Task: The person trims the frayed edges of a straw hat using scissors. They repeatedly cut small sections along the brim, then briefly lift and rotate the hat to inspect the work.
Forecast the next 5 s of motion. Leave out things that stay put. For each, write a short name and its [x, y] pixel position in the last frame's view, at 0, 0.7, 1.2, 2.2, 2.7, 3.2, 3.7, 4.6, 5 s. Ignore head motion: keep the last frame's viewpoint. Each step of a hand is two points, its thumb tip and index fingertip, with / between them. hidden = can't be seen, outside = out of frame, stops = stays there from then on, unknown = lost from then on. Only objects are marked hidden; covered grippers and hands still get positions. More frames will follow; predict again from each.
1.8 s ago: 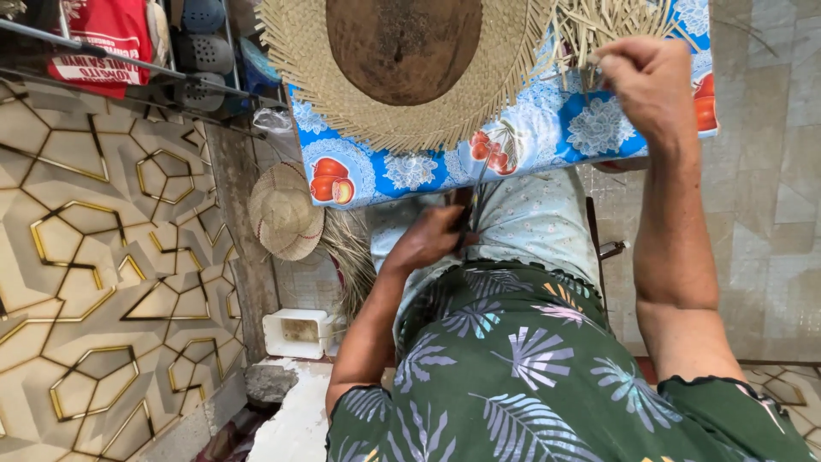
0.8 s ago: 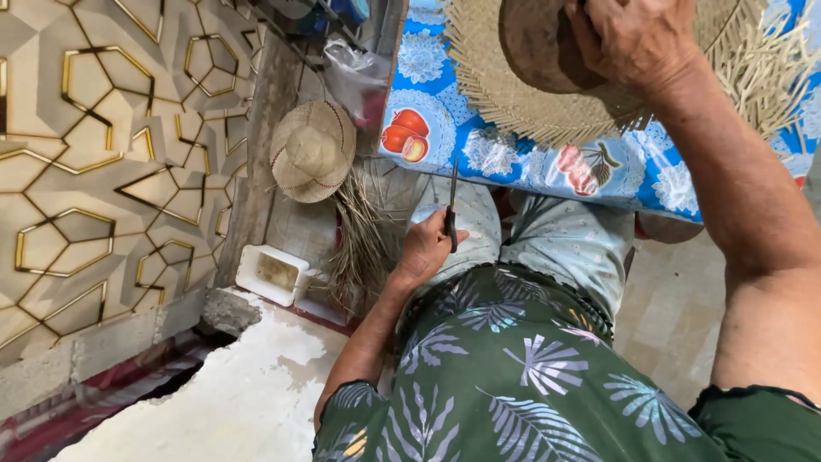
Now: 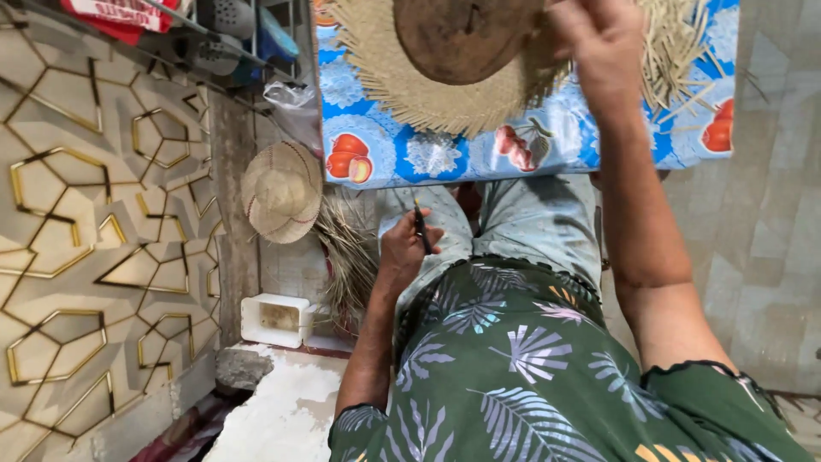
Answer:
wooden hat mold block: [464, 26] [460, 21] [458, 41] stops
black-handled scissors: [418, 218] [428, 199] [425, 201] [477, 205] [480, 202] [485, 197] [501, 183] [504, 182] [482, 194]
left hand: [441, 233]/[431, 214] [449, 225]/[439, 208] [446, 224]/[437, 207] [478, 248]/[464, 238] [481, 245]/[456, 237] [492, 236]/[473, 233] [507, 218]/[488, 220] [510, 216]/[489, 216] [486, 231]/[478, 234]
right hand: outside/[547, 5] [542, 38]/[560, 56] [532, 96]/[559, 104] [548, 134]/[537, 133] [528, 145]/[532, 138] [528, 130]/[529, 144] [529, 135]/[531, 141] [547, 131]/[546, 135] [644, 23]/[648, 23]

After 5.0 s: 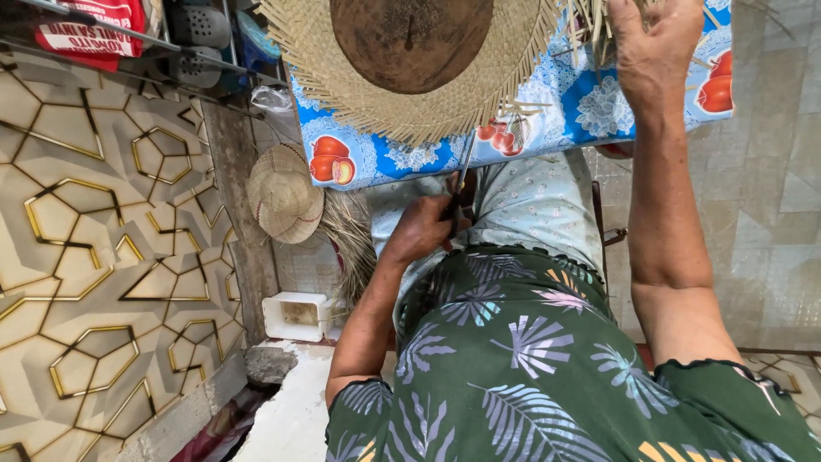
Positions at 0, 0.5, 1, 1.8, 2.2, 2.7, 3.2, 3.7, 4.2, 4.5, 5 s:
fringed woven straw hat: [410, 33] [410, 33] [410, 33] [410, 33] [410, 33] [436, 7] [426, 27] stops
wooden hat mold block: [410, 28] [410, 28] [410, 28] [410, 28] [410, 28] [429, 0] [418, 23] stops
black-handled scissors: [460, 184] [474, 187] [491, 165] [501, 152] [474, 203] [380, 205] [395, 220] [469, 198] [334, 163] [358, 132] [381, 140]
left hand: [468, 222]/[461, 225] [480, 226]/[469, 219] [506, 198]/[487, 199] [504, 173]/[500, 184] [481, 234]/[463, 234] [407, 214]/[388, 207] [416, 220]/[388, 209] [465, 245]/[453, 214] [358, 187]/[338, 178] [374, 146]/[346, 139] [379, 146]/[379, 148]
right hand: outside [507, 108]/[509, 112] [516, 107]/[518, 120] [519, 112]/[521, 123] [591, 47]/outside [470, 106]/[485, 114] [440, 219]/[440, 199] [440, 204]/[438, 197] [417, 227]/[414, 219] [437, 206]/[433, 200] [442, 206]/[439, 202]

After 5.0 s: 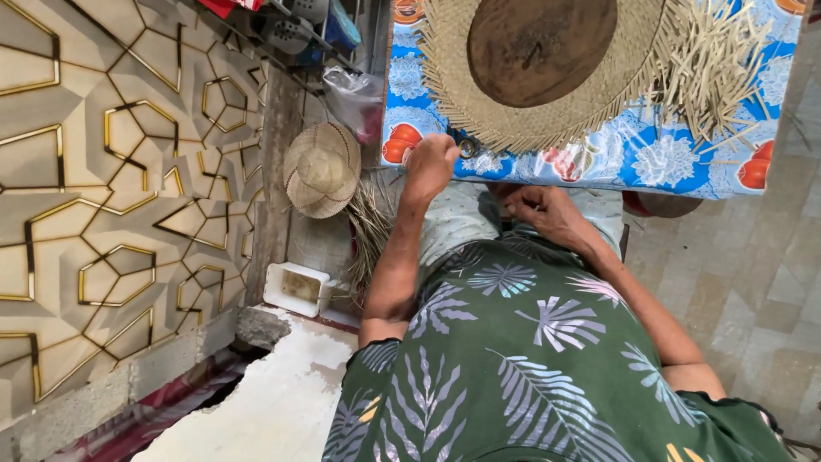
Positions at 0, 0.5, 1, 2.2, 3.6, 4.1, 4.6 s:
fringed woven straw hat: [544, 49] [544, 46] [555, 50] [563, 24] [549, 51] [544, 57] [538, 52]
wooden hat mold block: [541, 45] [542, 42] [561, 40] hidden hidden [661, 225] [646, 238]
left hand: [458, 146]/[455, 148] [439, 97]/[431, 97] [415, 142]/[418, 140] outside/[444, 4] [492, 137]/[500, 122] [432, 151]/[426, 129] [474, 105]/[464, 114]
right hand: [510, 209]/[506, 206] [518, 58]/[547, 62] [577, 26]/[578, 63] unknown

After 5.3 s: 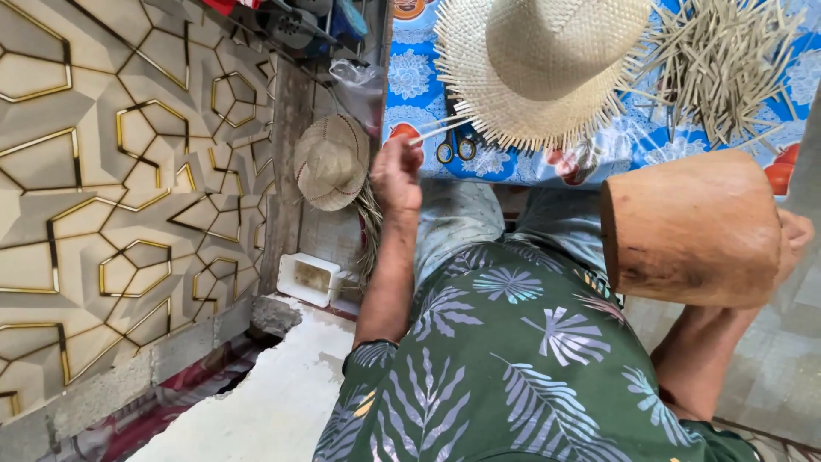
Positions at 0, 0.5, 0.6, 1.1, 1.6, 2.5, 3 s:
fringed woven straw hat: [541, 49] [541, 49] [544, 36] [545, 25] outside outside outside
wooden hat mold block: [693, 230] [683, 239] [679, 242] [683, 248] [682, 240] [674, 201] [590, 78]
green striped cloth ring: hidden hidden hidden hidden [546, 43] [555, 73] [539, 137]
left hand: [391, 139]/[400, 137] [580, 84]/outside [587, 83]/outside [539, 99]/[475, 19] outside [499, 84]/[496, 56] [479, 102]/[483, 93]
right hand: [756, 224]/[766, 229] [744, 235]/[744, 237] [746, 242]/[749, 242] [743, 250]/[765, 260] [739, 240]/[747, 241] [741, 199]/[734, 195] [618, 59]/[638, 96]

